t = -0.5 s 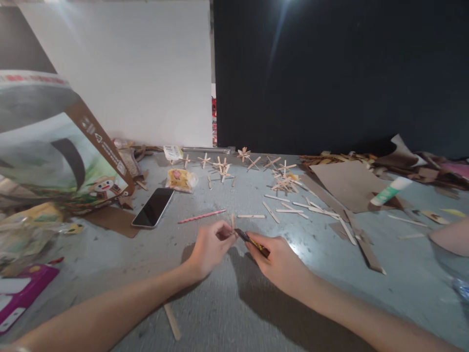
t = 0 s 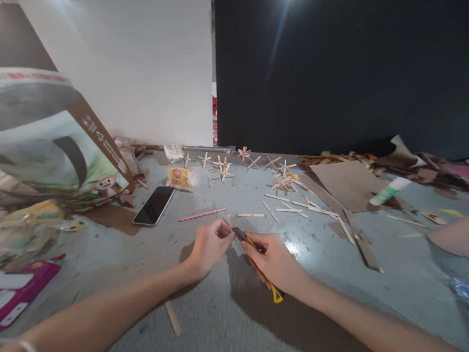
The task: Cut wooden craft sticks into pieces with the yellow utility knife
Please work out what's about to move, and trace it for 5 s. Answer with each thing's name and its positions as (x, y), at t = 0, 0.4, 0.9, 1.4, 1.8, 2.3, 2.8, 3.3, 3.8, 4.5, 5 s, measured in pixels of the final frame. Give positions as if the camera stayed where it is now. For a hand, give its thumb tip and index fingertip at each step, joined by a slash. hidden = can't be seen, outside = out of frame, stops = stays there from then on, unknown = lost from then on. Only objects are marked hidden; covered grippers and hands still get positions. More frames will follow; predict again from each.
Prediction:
yellow and black utility knife: (259, 262) (259, 262) (255, 240) (256, 245) (260, 260) (261, 266) (255, 250) (261, 259) (254, 252) (265, 236) (259, 241)
wooden craft stick: (230, 224) (228, 219) (232, 220) (234, 221) (233, 222) (234, 223) (235, 225) (234, 224) (234, 227) (240, 228) (242, 234)
left hand: (232, 233)/(229, 237) (234, 231)/(230, 232) (234, 232)/(232, 234) (234, 234)/(237, 230) (234, 234)/(237, 227) (233, 235)/(237, 224) (234, 236)/(237, 240) (233, 236)/(236, 235) (234, 237)/(238, 239) (246, 243)/(239, 244) (244, 249)/(235, 252)
right hand: (238, 245)/(244, 257) (240, 238)/(245, 251) (245, 241)/(246, 252) (245, 242)/(247, 255) (239, 242)/(248, 256) (239, 242)/(247, 256) (249, 247)/(247, 258) (242, 245)/(244, 258) (249, 249)/(240, 245) (251, 231)/(250, 231) (245, 242)/(244, 241)

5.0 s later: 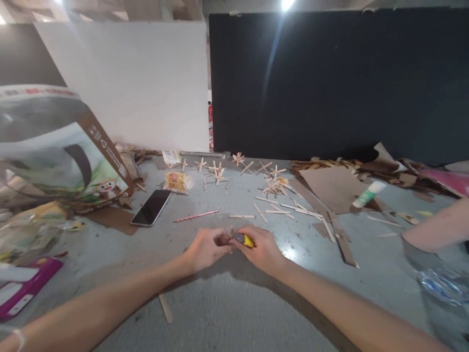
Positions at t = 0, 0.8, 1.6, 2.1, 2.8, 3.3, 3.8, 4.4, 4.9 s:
yellow and black utility knife: (247, 241) (242, 244) (258, 224) (257, 238) stops
wooden craft stick: (232, 235) (225, 234) (237, 208) (236, 205) (240, 206) (238, 207) (235, 209) (233, 210) (231, 206)
left hand: (233, 248)/(225, 251) (226, 243)/(218, 249) (246, 212)/(239, 218) (240, 212)/(238, 213) (241, 215)/(240, 213) (242, 216)/(239, 216) (240, 218)/(237, 219) (237, 221)/(235, 219) (238, 214)/(229, 198)
right hand: (234, 241)/(234, 241) (236, 244)/(228, 240) (258, 206)/(256, 218) (244, 216)/(243, 228) (244, 215)/(244, 228) (243, 216)/(244, 231) (243, 218)/(240, 231) (245, 217)/(236, 228) (243, 216)/(236, 226)

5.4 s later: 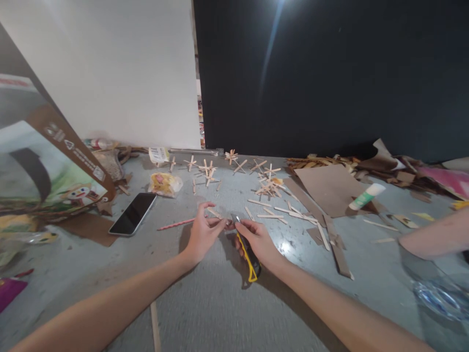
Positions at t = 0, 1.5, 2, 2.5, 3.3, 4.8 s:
yellow and black utility knife: (248, 251) (243, 218) (235, 223) (238, 227) (237, 224) (238, 222)
wooden craft stick: (216, 214) (222, 211) (225, 209) (224, 207) (228, 210) (228, 210)
left hand: (229, 219)/(215, 211) (218, 208)/(223, 217) (223, 211)/(222, 219) (224, 216)/(224, 214) (225, 214)/(224, 220) (225, 215)/(225, 220)
right hand: (234, 223)/(231, 232) (241, 224)/(235, 210) (239, 228)/(230, 217) (240, 229)/(227, 221) (242, 227)/(231, 219) (242, 226)/(232, 217)

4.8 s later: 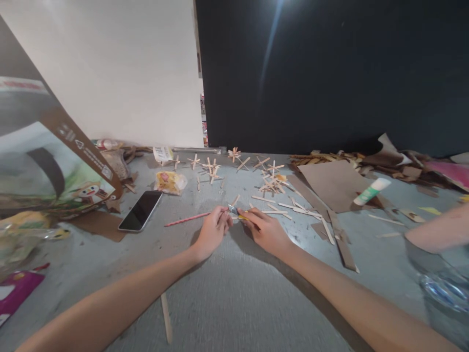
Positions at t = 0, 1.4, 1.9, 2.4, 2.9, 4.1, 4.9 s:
yellow and black utility knife: (243, 217) (243, 216) (243, 216) (250, 209) (249, 210) (247, 213) (243, 217)
wooden craft stick: (233, 205) (233, 205) (234, 204) (229, 204) (227, 203) (223, 205) (229, 208)
left hand: (230, 210)/(230, 215) (234, 211)/(230, 215) (231, 210)/(231, 211) (230, 209)/(231, 207) (232, 209)/(228, 211) (235, 212)/(226, 210) (238, 216)/(233, 209)
right hand: (246, 221)/(236, 212) (246, 220)/(236, 211) (247, 220)/(237, 211) (251, 215)/(243, 204) (251, 215)/(242, 204) (250, 216)/(238, 210) (257, 220)/(235, 212)

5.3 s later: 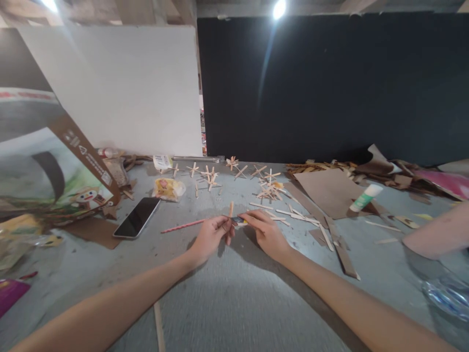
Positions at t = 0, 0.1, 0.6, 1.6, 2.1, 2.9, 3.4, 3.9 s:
yellow and black utility knife: (244, 222) (244, 223) (244, 223) (245, 222) (245, 223) (243, 223) (245, 224) (253, 214)

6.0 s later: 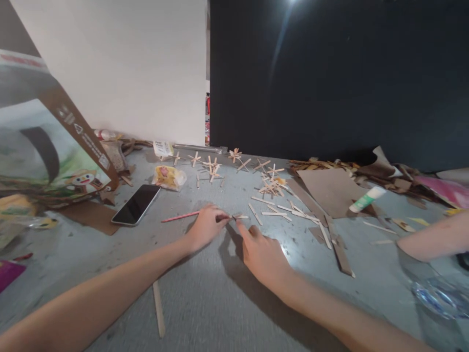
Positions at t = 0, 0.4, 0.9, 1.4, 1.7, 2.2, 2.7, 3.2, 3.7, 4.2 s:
yellow and black utility knife: (238, 224) (241, 212) (253, 213) (256, 215) (251, 211) (245, 217) (245, 221) (246, 222) (255, 218) (247, 225)
left hand: (229, 219)/(231, 222) (228, 219)/(229, 220) (223, 213)/(227, 208) (231, 226)/(236, 218) (230, 228)/(235, 220) (228, 225)/(231, 215) (236, 237)/(238, 227) (236, 235)/(235, 223) (235, 232)/(234, 220) (236, 236)/(236, 224)
right hand: (251, 244)/(238, 227) (250, 226)/(238, 213) (251, 216)/(246, 210) (252, 215)/(247, 210) (247, 215)/(244, 212) (241, 221)/(240, 216) (244, 225)/(240, 216) (243, 225)/(243, 222) (249, 217)/(250, 216) (248, 227)/(249, 228)

